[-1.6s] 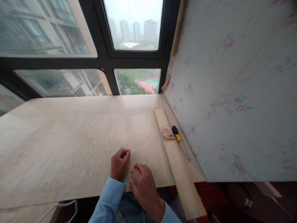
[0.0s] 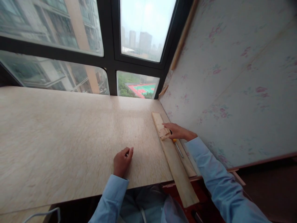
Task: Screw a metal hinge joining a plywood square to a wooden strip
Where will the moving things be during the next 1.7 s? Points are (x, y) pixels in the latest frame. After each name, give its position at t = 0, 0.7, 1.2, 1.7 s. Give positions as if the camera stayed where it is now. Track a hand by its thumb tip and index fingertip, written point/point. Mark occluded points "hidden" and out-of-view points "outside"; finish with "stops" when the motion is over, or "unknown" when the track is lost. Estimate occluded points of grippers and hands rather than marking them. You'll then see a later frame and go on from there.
small hinged plywood square: (164, 133) (147, 139) (153, 138) (153, 138)
right hand: (168, 136)/(161, 125) (149, 144)/(142, 137) (146, 177)/(139, 165) (144, 157)/(145, 160)

